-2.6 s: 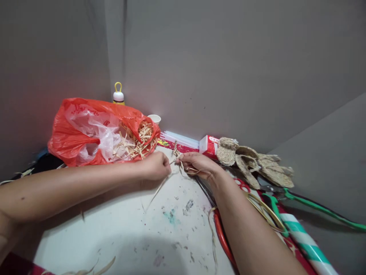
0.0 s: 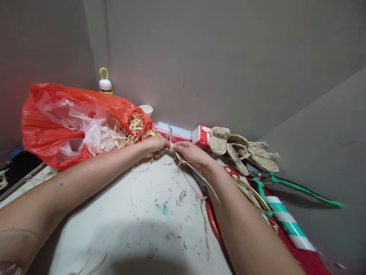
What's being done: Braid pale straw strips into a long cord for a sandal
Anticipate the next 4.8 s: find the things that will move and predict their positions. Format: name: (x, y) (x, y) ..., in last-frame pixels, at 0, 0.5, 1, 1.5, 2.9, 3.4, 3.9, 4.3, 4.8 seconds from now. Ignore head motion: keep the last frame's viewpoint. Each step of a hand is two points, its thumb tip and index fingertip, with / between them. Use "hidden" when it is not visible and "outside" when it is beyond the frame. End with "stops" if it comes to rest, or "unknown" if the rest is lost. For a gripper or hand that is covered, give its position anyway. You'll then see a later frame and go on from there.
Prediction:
left hand: (171, 148)/(171, 150) (172, 150)/(169, 151) (171, 151)/(169, 151) (170, 150)/(167, 148) (172, 149)/(168, 149) (171, 152)/(170, 153) (168, 153)/(167, 152) (167, 151)/(170, 154) (171, 159)/(174, 161)
right hand: (170, 148)/(174, 152) (171, 151)/(174, 155) (175, 152)/(175, 156) (171, 152)/(170, 159) (168, 150)/(170, 152) (169, 151)/(172, 154) stops

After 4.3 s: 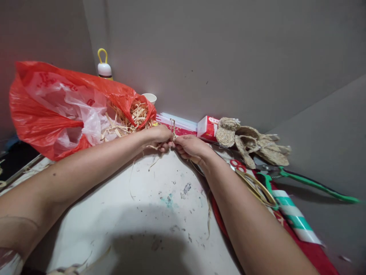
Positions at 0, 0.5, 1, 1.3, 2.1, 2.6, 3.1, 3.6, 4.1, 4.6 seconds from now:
left hand: (172, 143)/(174, 145) (175, 151)/(179, 153) (173, 140)/(174, 143) (174, 143)/(173, 146) (175, 144)/(172, 148) (174, 146)/(171, 146) (174, 146)/(170, 144) stops
right hand: (171, 142)/(177, 145) (170, 143)/(179, 145) (172, 142)/(178, 144) (173, 143)/(177, 145) (175, 146)/(175, 149) (175, 148)/(180, 151) (174, 147)/(178, 151) (171, 149)/(173, 157) (178, 136)/(183, 148) (174, 140)/(174, 144)

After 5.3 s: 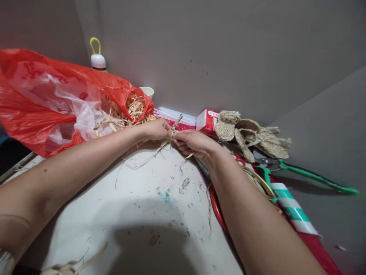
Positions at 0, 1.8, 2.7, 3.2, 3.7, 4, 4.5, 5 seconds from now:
pale straw braid with loose strands: (172, 134) (181, 152) (173, 137) (173, 137) (172, 136) (171, 133) stops
left hand: (172, 139)/(169, 140) (181, 132)/(184, 130) (172, 142)/(169, 143) (173, 142)/(167, 140) (172, 142)/(170, 142) (171, 142)/(167, 139) (170, 140)/(165, 135) (172, 139)/(168, 138)
right hand: (171, 137)/(180, 141) (171, 131)/(167, 134) (170, 145)/(177, 145) (170, 146)/(176, 147) (175, 141)/(177, 146) (169, 141)/(171, 149) (167, 145)/(165, 150) (168, 142)/(174, 155)

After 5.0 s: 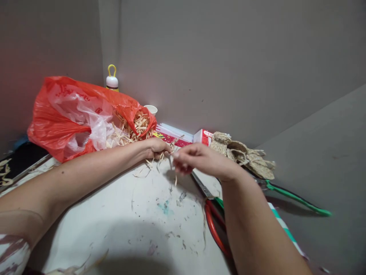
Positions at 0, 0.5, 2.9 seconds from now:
right hand: (171, 157)/(176, 168) (167, 155)/(174, 162) (141, 143)/(149, 146)

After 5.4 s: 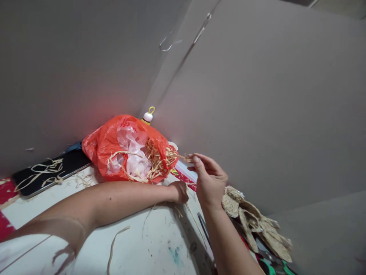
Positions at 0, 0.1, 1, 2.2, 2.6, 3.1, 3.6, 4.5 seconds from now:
pale straw braid with loose strands: hidden (186, 205) hidden (193, 190) stops
pale straw strip: (184, 157) (193, 162) (196, 212) (202, 200) (193, 204) (196, 201) (193, 206) hidden
right hand: (196, 158)/(194, 155) (200, 156)/(204, 150) (195, 198)/(192, 196) (201, 186)/(202, 189) (192, 192)/(193, 195) (193, 193)/(194, 199) (195, 193)/(196, 201) (191, 195)/(193, 201)

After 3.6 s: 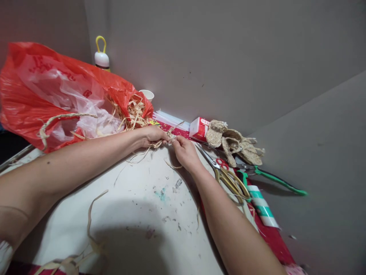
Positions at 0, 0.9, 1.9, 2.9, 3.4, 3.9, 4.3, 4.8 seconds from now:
left hand: (171, 142)/(168, 141) (170, 142)/(169, 144) (170, 143)/(169, 145) (172, 149)/(175, 151) (173, 150)/(171, 152) (173, 145)/(172, 148) stops
right hand: (172, 140)/(174, 147) (167, 143)/(170, 148) (170, 144)/(175, 149) (170, 145)/(181, 148) (169, 145)/(181, 147) (170, 144)/(176, 148) (170, 145)/(175, 149) (172, 147)/(178, 150)

